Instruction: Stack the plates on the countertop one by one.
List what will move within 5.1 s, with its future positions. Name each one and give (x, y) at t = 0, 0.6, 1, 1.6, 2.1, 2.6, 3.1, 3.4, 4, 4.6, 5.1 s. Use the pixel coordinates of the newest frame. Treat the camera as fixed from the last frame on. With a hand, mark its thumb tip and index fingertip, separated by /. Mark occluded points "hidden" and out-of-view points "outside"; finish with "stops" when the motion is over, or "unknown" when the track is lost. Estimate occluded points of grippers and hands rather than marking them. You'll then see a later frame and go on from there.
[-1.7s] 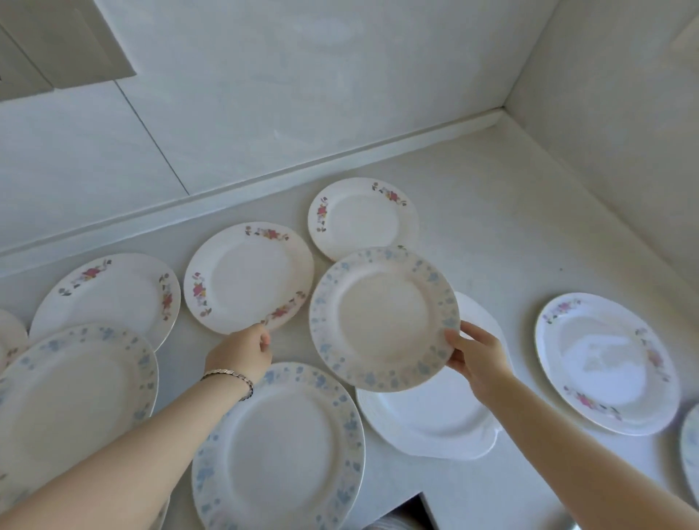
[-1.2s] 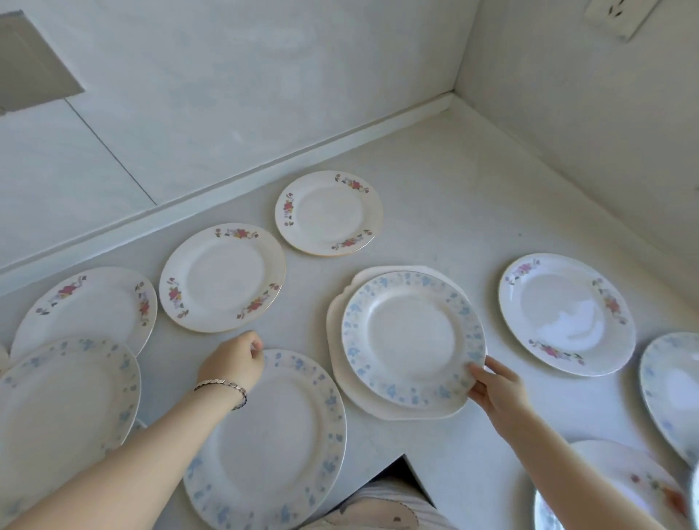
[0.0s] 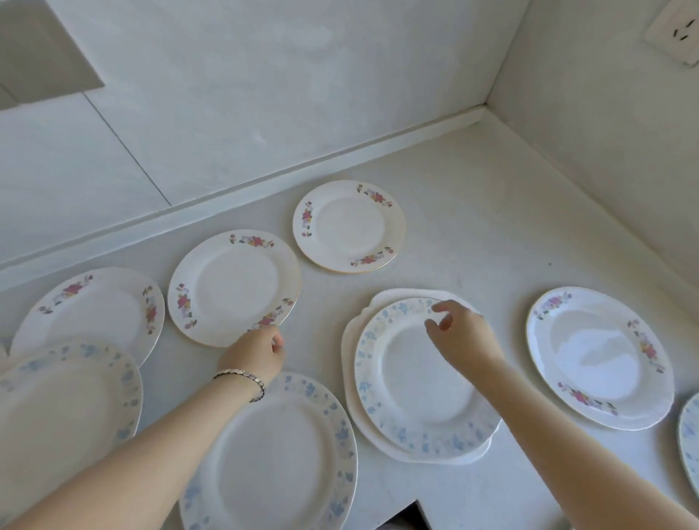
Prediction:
white plate with pink flowers: (349, 226) (352, 221) (436, 293) (448, 395) (436, 387) (441, 391) (441, 391) (441, 391) hidden hidden hidden
white plate with blue floral rim: (269, 462) (269, 462) (269, 462) (269, 462) (269, 462) (269, 462) (259, 465) (319, 399) (419, 374) stops
left hand: (268, 344)/(280, 346) (249, 319)/(257, 323) (269, 346)/(276, 357) (270, 379)/(279, 389) (264, 384)/(273, 391) (230, 396)/(208, 402) (203, 390)/(184, 430) (221, 365)/(239, 386) (352, 348)/(354, 371) (373, 359)/(347, 347) (367, 336)/(345, 325)
right hand: (431, 320)/(434, 307) (381, 249)/(381, 245) (492, 329)/(491, 327) (500, 430)/(498, 429) (491, 427)/(483, 430) (468, 431)/(473, 415) (465, 444)/(457, 437) (532, 447)/(529, 449) (570, 507)/(564, 506) (541, 492)/(533, 482) (593, 399)/(577, 410)

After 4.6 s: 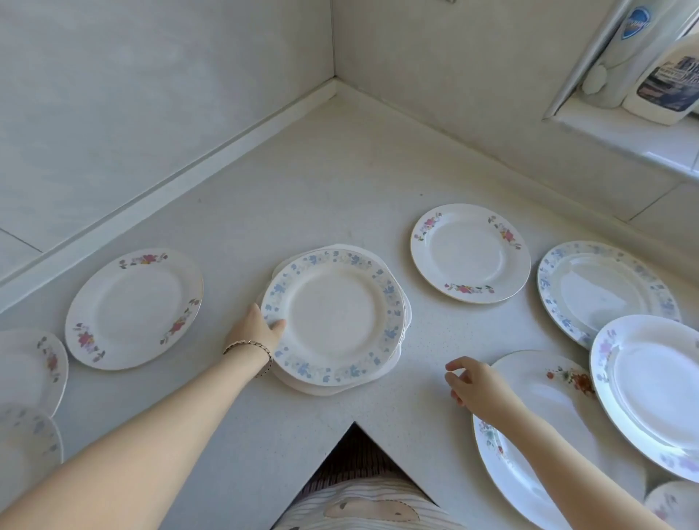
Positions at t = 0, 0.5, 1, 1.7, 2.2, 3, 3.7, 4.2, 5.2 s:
white plate with pink flowers: (471, 254) (470, 254) (444, 244) (355, 316) (341, 319) (349, 323) (349, 323) hidden hidden
white plate with pink flowers: (134, 308) (134, 308) (134, 308) (134, 308) (134, 308) (133, 305) (292, 300) (329, 318) (343, 311)
left hand: (282, 320)/(258, 319) (268, 302)/(250, 302) (223, 330)/(224, 325) (198, 387)/(205, 382) (200, 377)/(207, 371) (129, 345)/(131, 352) (238, 341)/(238, 333) (278, 351)/(280, 356) (125, 442)/(132, 448)
right hand: (447, 372)/(444, 369) (470, 286)/(469, 302) (468, 284)/(467, 276) (401, 338)/(397, 335) (384, 337)/(403, 319) (347, 318)/(346, 313) (439, 321)/(435, 313) (445, 329)/(442, 321) (265, 315)/(264, 313)

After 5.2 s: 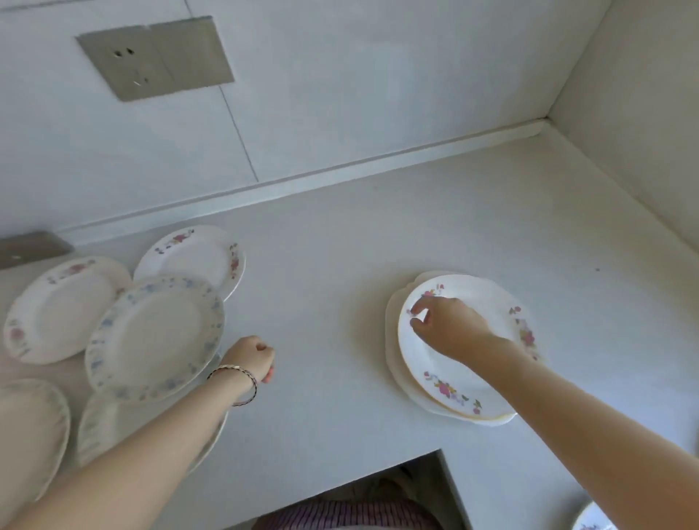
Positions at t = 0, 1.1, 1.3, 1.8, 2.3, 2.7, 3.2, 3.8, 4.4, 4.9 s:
white plate with blue floral rim: (155, 338) (223, 309) (321, 301) (460, 340) (457, 346) (463, 344) (490, 342) stops
white plate with blue-green leafy rim: (151, 421) (151, 421) (151, 421) (151, 421) (151, 421) (151, 421) (151, 421) (164, 416) (254, 362) (454, 348)
left hand: (264, 351)/(269, 359) (155, 349)/(149, 338) (249, 332)/(248, 321) (411, 353)/(418, 343) (408, 346)/(400, 362) (413, 338)/(401, 355) (253, 349)/(256, 358) (112, 361)/(108, 388) (176, 318)/(177, 355) (383, 295)/(384, 330)
right hand: (414, 313)/(409, 310) (351, 345)/(351, 338) (443, 354)/(436, 348) (593, 416)/(586, 409) (572, 405)/(561, 398) (575, 399)/(568, 389) (382, 327)/(376, 322) (299, 353)/(302, 351) (416, 339)/(413, 332) (573, 397)/(562, 386)

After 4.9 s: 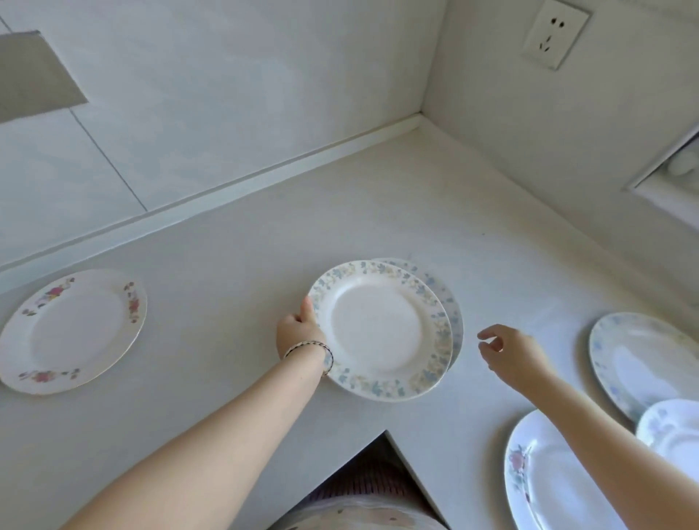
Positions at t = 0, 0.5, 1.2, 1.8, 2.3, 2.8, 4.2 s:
white plate with blue-green leafy rim: (378, 330) (393, 327) (394, 321) (401, 318) (401, 318) (401, 318) hidden
white plate with pink flowers: (73, 331) (73, 331) (73, 331) (73, 331) (94, 324) (162, 323) (392, 323)
left hand: (303, 297)/(309, 330) (335, 313)/(319, 331) (341, 319)/(320, 342) (42, 427)/(39, 444) outside (37, 444)/(23, 460) (253, 367)/(257, 375)
right hand: (484, 344)/(475, 338) (488, 349)/(479, 344) (478, 321)/(470, 313) (190, 367)/(196, 361) (89, 362)/(111, 358) (194, 345)/(185, 340) (449, 332)/(467, 315)

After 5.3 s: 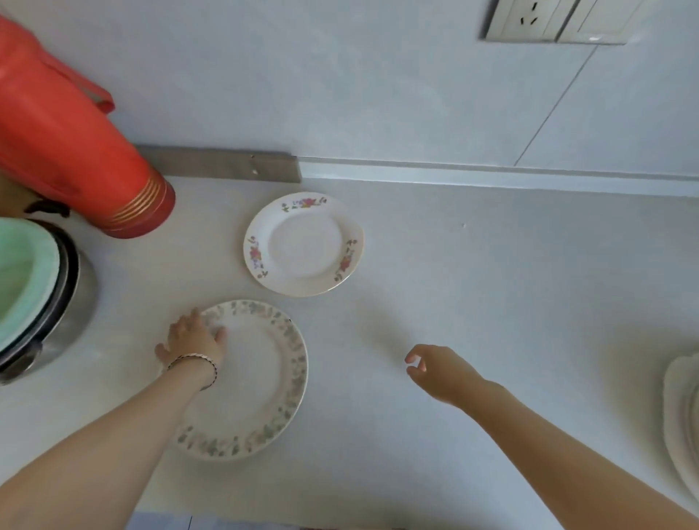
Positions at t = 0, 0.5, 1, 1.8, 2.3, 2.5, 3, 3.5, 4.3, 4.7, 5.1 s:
white plate with blue-green leafy rim: (233, 379) (251, 381) (480, 379) outside outside outside outside outside outside outside hidden
white plate with pink flowers: (304, 244) (304, 244) (304, 244) (304, 244) (304, 244) (304, 244) (304, 244) (304, 244) (388, 264) (668, 363) outside
left hand: (219, 327)/(196, 315) (243, 306)/(208, 321) (414, 300)/(397, 336) outside outside outside (471, 363)/(474, 375) (260, 333)/(254, 350) (288, 311)/(282, 327) (463, 322)/(461, 335) (645, 352)/(647, 367)
right hand: (408, 362)/(403, 358) (427, 364)/(421, 361) (648, 403)/(628, 390) outside outside outside (644, 400)/(619, 387) (366, 304)/(370, 306) (442, 282)/(440, 275) outside outside

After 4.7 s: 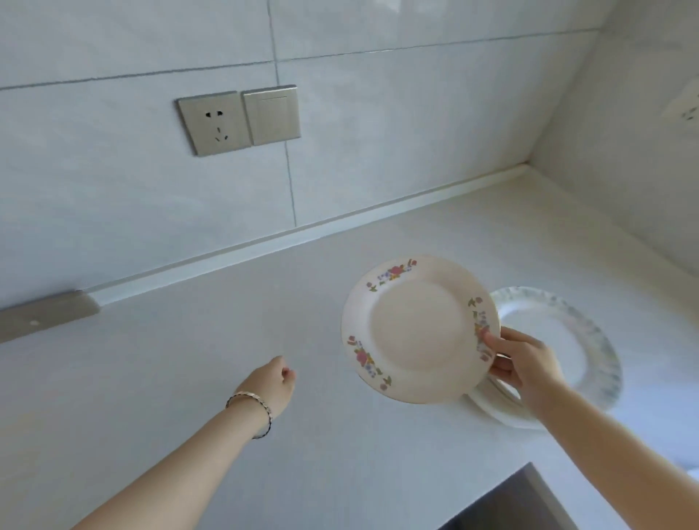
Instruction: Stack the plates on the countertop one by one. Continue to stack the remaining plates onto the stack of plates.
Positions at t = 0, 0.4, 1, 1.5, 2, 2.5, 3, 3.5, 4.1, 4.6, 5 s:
white plate with pink flowers: (421, 329) (573, 346) (563, 355) (542, 351) (538, 350) (517, 340) (517, 340) (517, 340) (517, 340) (517, 340) hidden
white plate with pink flowers: outside outside outside outside outside outside outside outside outside (622, 367) (581, 350)
left hand: (286, 370)/(285, 383) (417, 326)/(420, 337) (445, 315)/(447, 324) (436, 326)/(437, 336) (450, 319)/(450, 329) (621, 353)/(615, 359) outside outside (592, 325)/(587, 335) (474, 307)/(473, 319) (478, 305)/(474, 316)
right hand: (480, 339)/(475, 331) (642, 364)/(636, 356) (636, 378)/(633, 381) (593, 363)/(624, 354) (589, 363)/(611, 353) outside outside outside outside (665, 382)/(667, 386) (633, 363)/(641, 382)

